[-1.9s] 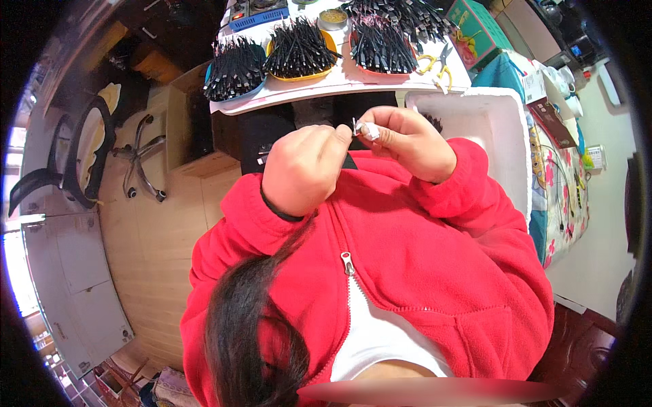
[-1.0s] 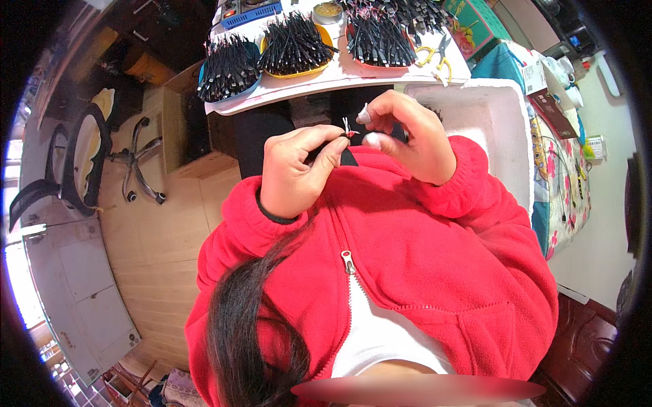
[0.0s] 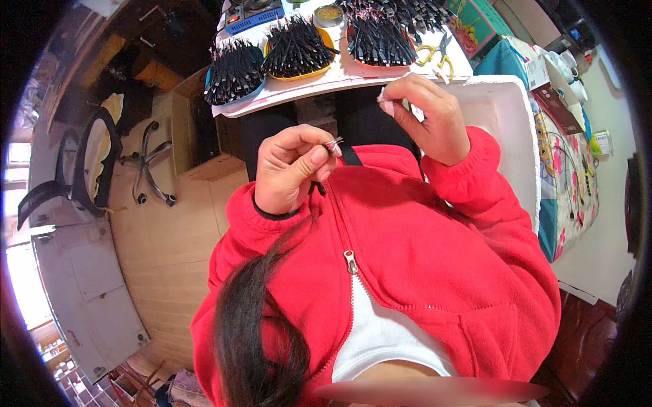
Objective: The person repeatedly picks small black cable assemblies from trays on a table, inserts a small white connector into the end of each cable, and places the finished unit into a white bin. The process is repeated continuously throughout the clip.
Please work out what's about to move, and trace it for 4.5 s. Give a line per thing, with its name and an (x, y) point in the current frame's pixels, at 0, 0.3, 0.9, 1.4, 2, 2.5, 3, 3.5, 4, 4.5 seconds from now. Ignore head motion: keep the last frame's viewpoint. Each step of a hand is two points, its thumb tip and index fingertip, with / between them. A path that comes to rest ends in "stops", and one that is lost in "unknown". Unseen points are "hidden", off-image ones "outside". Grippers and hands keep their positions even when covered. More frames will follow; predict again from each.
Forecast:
black multi-head cable assembly: (330, 148) (338, 142) (345, 150) (347, 148) (349, 140) (344, 104) (312, 8) (332, 21) (332, 26) outside
left hand: (324, 151)/(334, 146) (324, 149)/(334, 137) (335, 154)/(342, 144) (335, 151)/(341, 141) (337, 144)/(350, 135) (333, 106)/(343, 102) (307, 10)/(305, 9) (322, 21)/(326, 21) (324, 23)/(330, 22) outside
right hand: (385, 109)/(381, 101) (362, 140)/(354, 122) (368, 140)/(365, 131) (358, 141)/(357, 150) (361, 138)/(364, 127) (355, 106)/(355, 92) (354, 71)/(344, 70) (353, 99)/(345, 100) (348, 103)/(340, 104) (352, 98)/(344, 99)

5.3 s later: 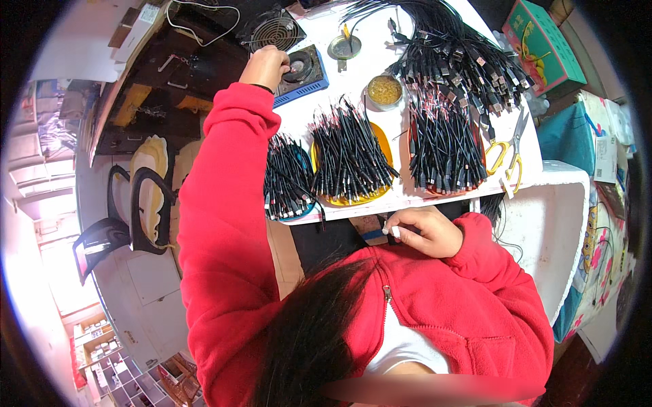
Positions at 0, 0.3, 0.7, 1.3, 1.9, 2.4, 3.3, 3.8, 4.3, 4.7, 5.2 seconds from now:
black multi-head cable assembly: (289, 68) (291, 62) (277, 66) (528, 310) (491, 226) (487, 241) hidden hidden hidden hidden hidden
short black cable: hidden hidden hidden hidden hidden (274, 142) (295, 207) (315, 226) (339, 242) (349, 242) (348, 268)
short black cable: hidden hidden hidden hidden hidden hidden (378, 125) (361, 189) (346, 258) hidden hidden
left hand: (285, 67)/(286, 62) (286, 65)/(288, 61) (275, 76)/(272, 70) (369, 262)/(380, 209) (300, 204)/(301, 198) (294, 141)/(284, 144) (287, 201)/(295, 198) (301, 209)/(308, 202) (330, 240)/(334, 221) (347, 249)/(353, 234) (339, 273)/(353, 260)
right hand: (399, 233)/(391, 230) (399, 232)/(392, 227) (404, 240)/(397, 236) (553, 304)/(545, 277) (501, 208)/(503, 215) (493, 231)/(496, 238) (381, 133)/(391, 132) (367, 184)/(375, 180) (357, 254)/(361, 246) (363, 239)/(365, 229) (362, 266)/(359, 256)

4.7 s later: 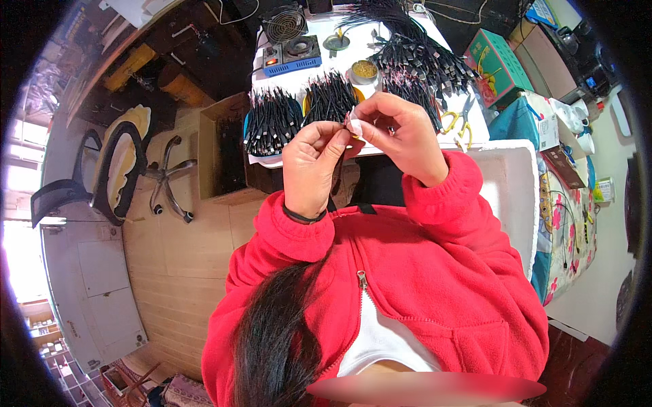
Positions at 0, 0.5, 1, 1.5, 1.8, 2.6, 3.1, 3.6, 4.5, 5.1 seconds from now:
short black cable: (344, 130) (347, 141) (348, 146) (357, 158) (367, 162) (366, 135) (381, 126) (388, 147) (396, 156) (398, 179)
short black cable: hidden hidden hidden hidden hidden (423, 118) (388, 140) hidden hidden hidden
left hand: (343, 133)/(347, 127) (339, 145)/(350, 137) (338, 149)/(351, 142) (346, 163)/(349, 159) (361, 168)/(366, 154) (364, 133)/(368, 132) (380, 123)/(386, 122) (385, 148)/(390, 142) (389, 161)/(397, 151) (393, 184)/(401, 181)
right hand: (357, 125)/(359, 117) (360, 134)/(357, 128) (361, 139)/(356, 130) (369, 145)/(360, 144) (373, 147)/(366, 142) (426, 119)/(434, 121) (389, 158)/(399, 153) (399, 145)/(403, 138) (411, 153)/(407, 149) (410, 168)/(401, 167)

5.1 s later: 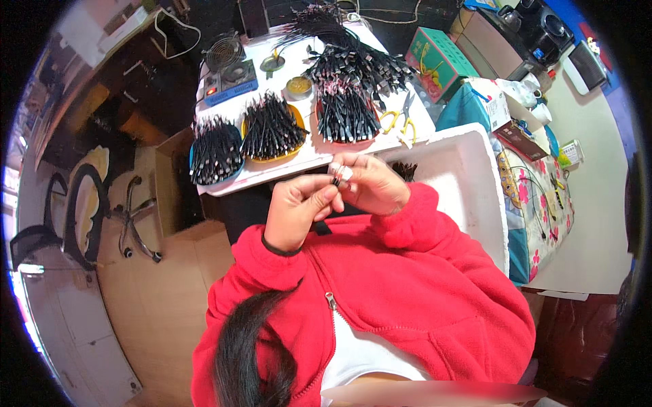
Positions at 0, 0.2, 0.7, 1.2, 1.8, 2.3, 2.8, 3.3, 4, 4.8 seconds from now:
short black cable: (336, 184) (329, 169) (315, 159) (334, 154) (304, 161) (238, 129) (127, 219) (203, 277) (326, 280) (289, 228)
long black USB cable: hidden hidden (369, 62) (360, 65) (383, 58) (294, 207) (256, 195) (277, 222) (278, 224) (291, 245)
left hand: (331, 190)/(341, 187) (326, 178)/(332, 178) (314, 157)/(322, 161) (330, 151)/(339, 156) (302, 150)/(313, 153) (240, 131)/(250, 122) (127, 225)/(134, 214) (178, 265)/(185, 260) (320, 284)/(325, 284) (281, 233)/(292, 221)
right hand: (345, 172)/(337, 172) (342, 136)/(335, 139) (364, 68)/(378, 69) (360, 65)/(374, 67) (376, 53)/(383, 63) (305, 227)/(311, 219) (309, 224)/(318, 220) (307, 245)/(317, 240) (291, 237)/(285, 237) (295, 249)/(293, 240)

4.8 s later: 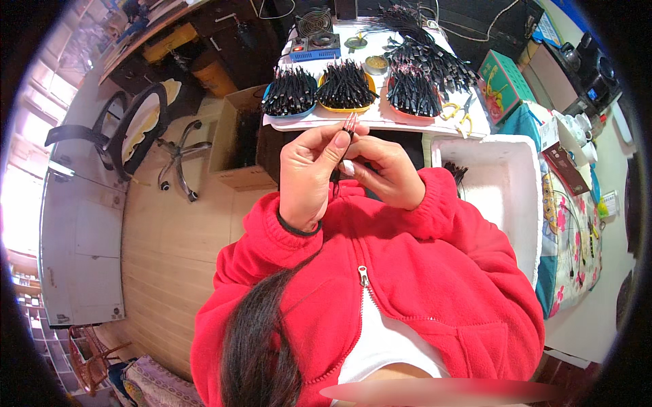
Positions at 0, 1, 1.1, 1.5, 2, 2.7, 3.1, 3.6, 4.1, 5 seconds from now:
short black cable: (347, 135) (360, 141) (360, 142) (366, 148) (374, 159) (372, 154) (371, 153) (370, 164) (383, 172) (381, 165)
left hand: (340, 136)/(352, 130) (354, 145)/(364, 142) (354, 148)/(363, 142) (360, 152)/(370, 148) (366, 162)/(375, 158) (367, 158)/(374, 153) (368, 157)/(374, 154) (364, 166)/(369, 168) (373, 177)/(377, 171) (368, 179)/(374, 166)
right hand: (345, 168)/(345, 158) (380, 137)/(374, 139) (379, 138)/(372, 143) (385, 141)/(376, 139) (387, 141)/(374, 139) (378, 144)/(366, 133) (378, 138)/(384, 150) (399, 145)/(396, 135) (393, 171)/(395, 164) (387, 162)/(388, 170)

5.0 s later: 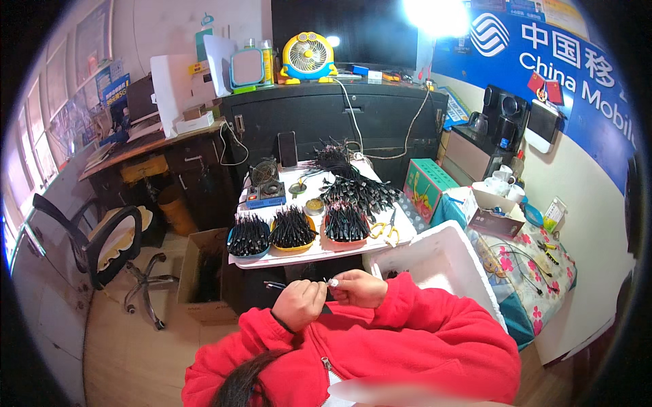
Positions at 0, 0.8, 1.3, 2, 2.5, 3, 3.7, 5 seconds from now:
short black cable: (326, 284) (309, 278) (308, 286) (320, 288) (322, 289) (320, 294) (319, 284) (305, 208)
left hand: (318, 296)/(321, 286) (302, 281)/(309, 276) (303, 286)/(309, 283) (312, 292)/(317, 288) (314, 292)/(318, 289) (313, 295)/(323, 290) (312, 289)/(315, 282) (300, 205)/(305, 205)
right hand: (330, 281)/(332, 287) (318, 278)/(314, 266) (331, 272)/(326, 257) (328, 283)/(325, 284) (327, 287)/(329, 289) (331, 294)/(328, 284) (331, 288)/(328, 277) (327, 289)/(327, 289)

